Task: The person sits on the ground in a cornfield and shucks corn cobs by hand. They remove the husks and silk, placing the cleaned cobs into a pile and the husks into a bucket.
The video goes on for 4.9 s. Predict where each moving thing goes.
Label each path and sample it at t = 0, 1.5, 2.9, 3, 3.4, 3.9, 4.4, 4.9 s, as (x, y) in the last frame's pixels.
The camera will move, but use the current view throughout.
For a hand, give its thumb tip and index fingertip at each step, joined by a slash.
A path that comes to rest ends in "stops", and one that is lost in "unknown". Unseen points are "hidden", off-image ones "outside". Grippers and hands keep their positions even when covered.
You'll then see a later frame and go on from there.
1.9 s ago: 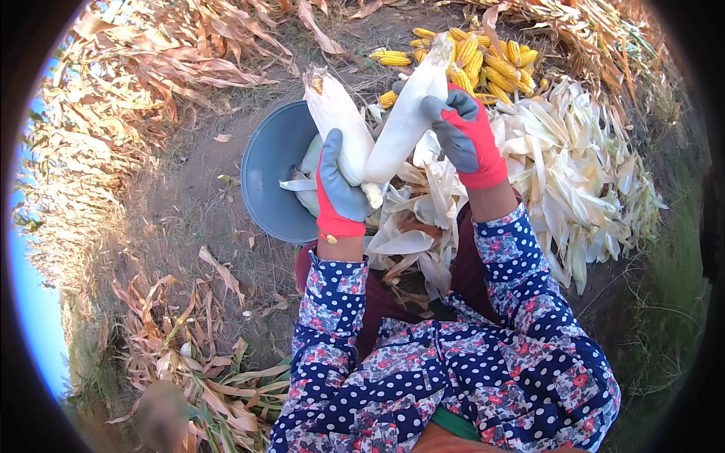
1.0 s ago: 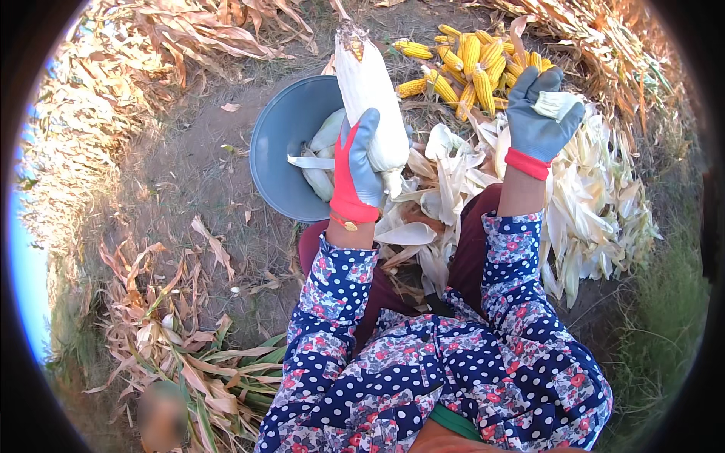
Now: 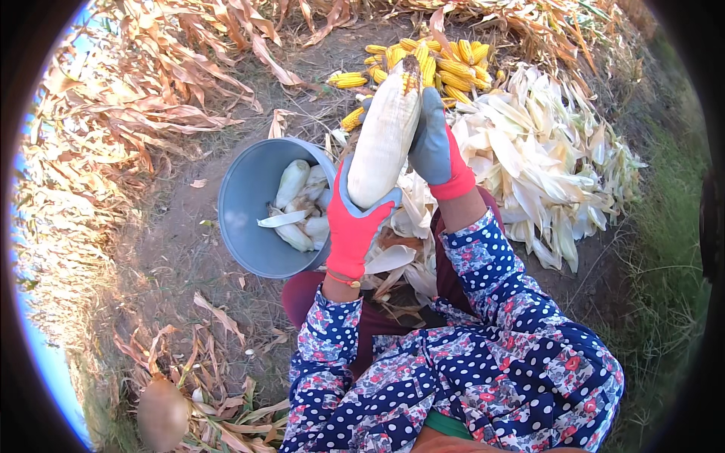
ear of corn: (385, 134) (362, 144) (297, 192) (300, 191) (307, 190) (291, 180) (314, 173) (355, 162)
white corn husk: hidden hidden (402, 170) (394, 159) (424, 133) hidden hidden hidden
left hand: (396, 197)/(350, 158) (385, 181)/(338, 146) (264, 188)/(287, 162) (266, 188)/(292, 160) (281, 178)/(316, 153) (288, 173)/(284, 161) (316, 182)/(327, 158) (375, 202)/(341, 156)
right hand: (434, 92)/(388, 88) (413, 104)/(376, 104) (341, 187)/(315, 171) (367, 153)/(331, 174) (434, 108)/(424, 122) (342, 221)/(336, 161) (358, 234)/(343, 213) (386, 145)/(378, 127)

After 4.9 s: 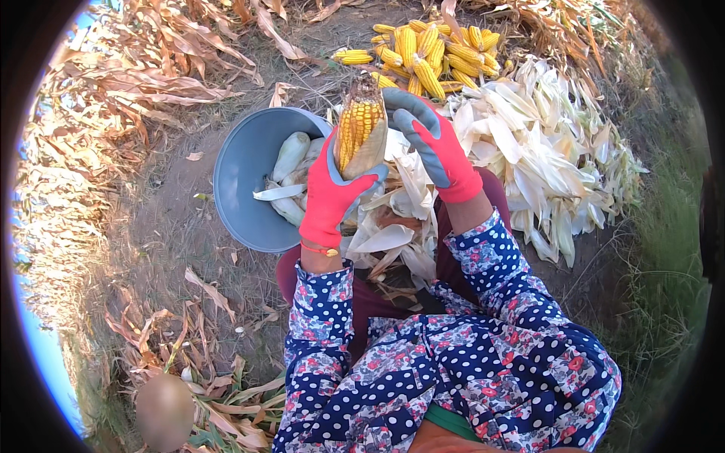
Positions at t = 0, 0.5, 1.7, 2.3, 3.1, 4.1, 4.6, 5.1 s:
ear of corn: (360, 134) (365, 135) (272, 166) (346, 159) (288, 170) (320, 162) (304, 161) (313, 157)
thin pale corn husk: hidden hidden (366, 184) (400, 262) (385, 135) (543, 116) hidden hidden
left hand: (379, 177)/(345, 127) (384, 179)/(357, 131) (222, 166)/(261, 133) (320, 147)/(342, 130) (248, 164)/(276, 139) (286, 141)/(321, 116) (251, 154)/(296, 121) (273, 142)/(279, 126)
right hand: (396, 116)/(388, 99) (419, 108)/(399, 106) (447, 126)/(435, 137) (368, 142)/(358, 134) (452, 113)/(392, 95) (553, 111)/(528, 80) (340, 214)/(326, 191) (338, 211)/(360, 155)

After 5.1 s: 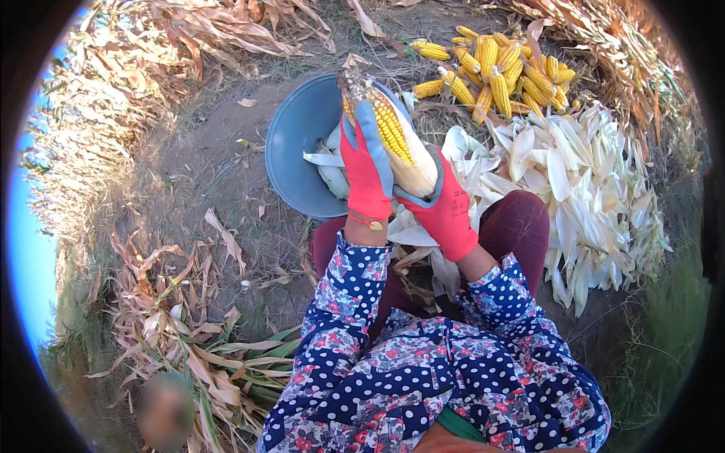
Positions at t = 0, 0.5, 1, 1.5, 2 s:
ear of corn: (391, 136) (396, 130) (453, 124) (487, 76) (401, 103)
left hand: (361, 109)/(365, 95) (348, 116)/(368, 107) (402, 122)/(439, 138) (374, 111)/(410, 106) (410, 133)/(425, 123)
right hand: (397, 195)/(433, 148) (404, 195)/(412, 156) (468, 130)/(444, 120) (476, 117)/(511, 82) (484, 128)/(473, 94)

